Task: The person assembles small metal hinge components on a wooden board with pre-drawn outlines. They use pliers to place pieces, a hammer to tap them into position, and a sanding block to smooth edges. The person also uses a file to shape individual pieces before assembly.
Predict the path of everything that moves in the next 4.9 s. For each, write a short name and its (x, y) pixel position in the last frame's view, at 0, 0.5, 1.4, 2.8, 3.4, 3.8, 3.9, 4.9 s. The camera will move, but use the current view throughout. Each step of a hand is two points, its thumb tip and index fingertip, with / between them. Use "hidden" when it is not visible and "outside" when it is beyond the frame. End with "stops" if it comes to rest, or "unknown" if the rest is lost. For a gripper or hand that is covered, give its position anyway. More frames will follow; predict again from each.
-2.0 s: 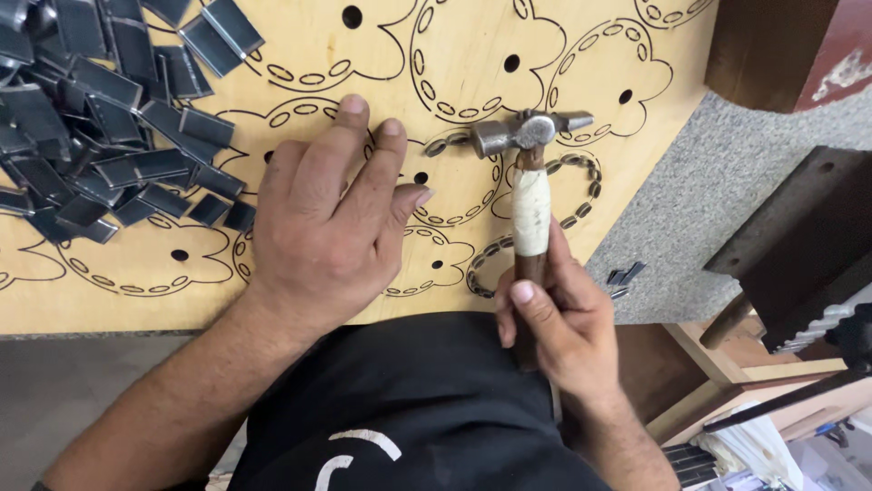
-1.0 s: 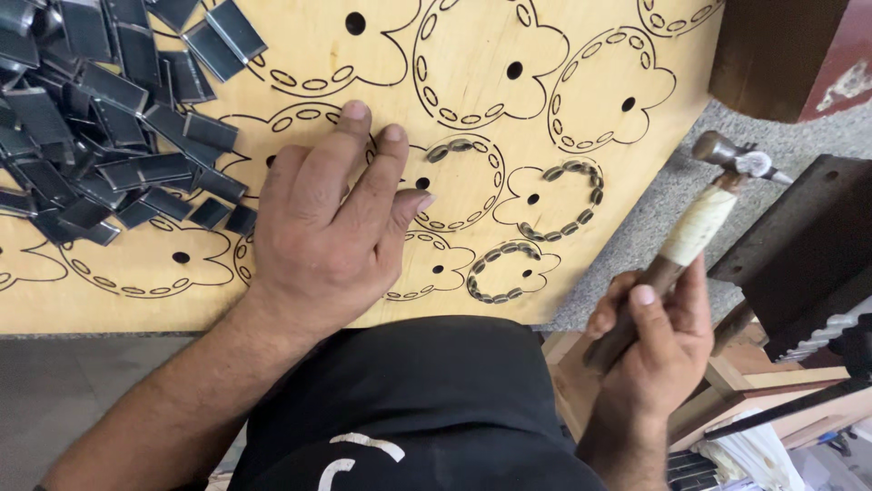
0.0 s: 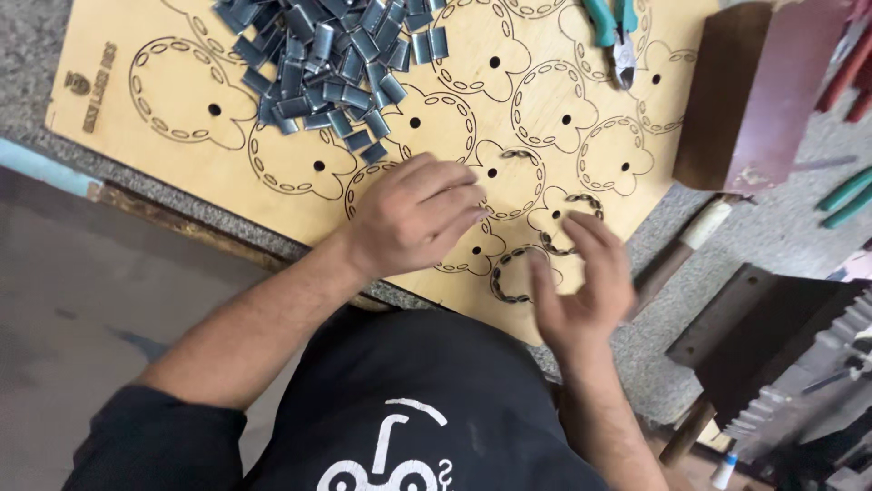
pile of dark metal pieces: (331, 57) (331, 57) outside outside outside outside outside outside
left hand: (479, 212)/(474, 191) (224, 110)/outside (135, 10)/outside (22, 58)/outside (20, 50)/outside (11, 48)/outside outside (7, 35)/outside
right hand: (536, 250)/(569, 221) (286, 176)/(368, 20) (98, 63)/outside outside (49, 33)/outside (43, 44)/outside (15, 3)/outside outside

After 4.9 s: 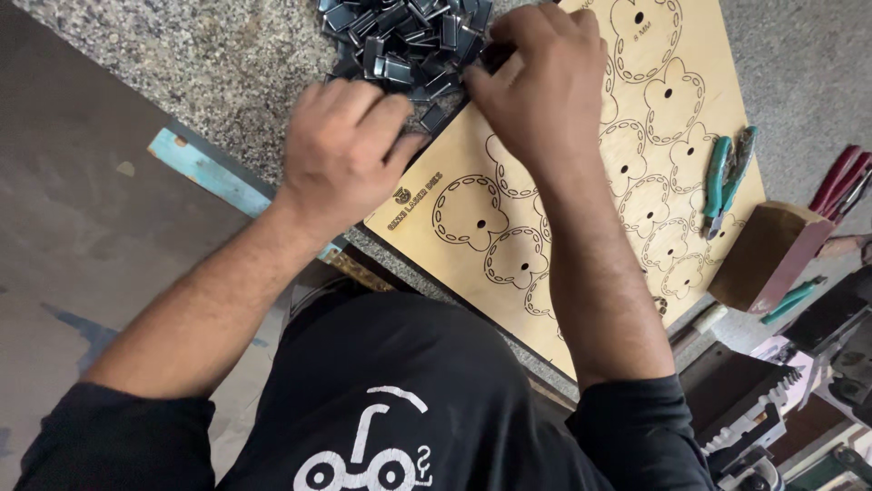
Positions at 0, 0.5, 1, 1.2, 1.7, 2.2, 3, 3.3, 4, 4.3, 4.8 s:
pile of dark metal pieces: (406, 44) (396, 24) (383, 26) (382, 29) (379, 28) (376, 59) hidden hidden hidden hidden hidden
small dark metal piece: hidden hidden hidden hidden hidden (554, 249) (621, 432) (643, 430) (632, 422) (645, 453) outside
tool with plain wooden handle: (657, 437) (657, 437) (657, 437) (657, 437) (657, 437) (657, 437) (657, 437) (657, 437) (657, 437) (657, 437) (685, 480)
left hand: (418, 136)/(407, 109) (415, 101)/(401, 85) (379, 126)/(351, 81) (379, 116)/(353, 81) (372, 90)/(349, 60) (388, 129)/(366, 109) (611, 384)/(617, 378) (634, 429)/(644, 425) (642, 440)/(652, 432) (648, 463)/(652, 454) outside/(641, 487)
right hand: (488, 70)/(505, 40) (433, 67)/(461, 40) (501, 12)/outside (474, 48)/outside (445, 45)/outside (548, 252)/(563, 241) (619, 430)/(628, 429) (640, 431)/(652, 427) (632, 423)/(640, 424) (635, 452)/(642, 450) outside

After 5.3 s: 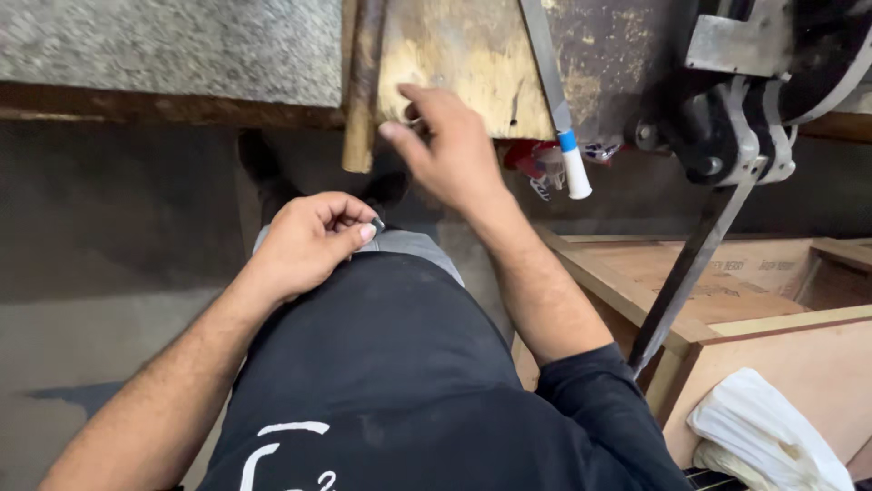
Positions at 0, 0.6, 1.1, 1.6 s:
small dark metal piece: (376, 225) (438, 176) (421, 130) (403, 124)
metal file with blue and white handle: (549, 75) (524, 96) (455, 153) (445, 167)
left hand: (369, 234)/(372, 228) (435, 178)/(432, 179) (417, 128)/(419, 137) (401, 130)/(403, 135)
right hand: (394, 135)/(409, 100) (528, 152)/(544, 142) (469, 228)/(485, 202) (473, 249)/(471, 214)

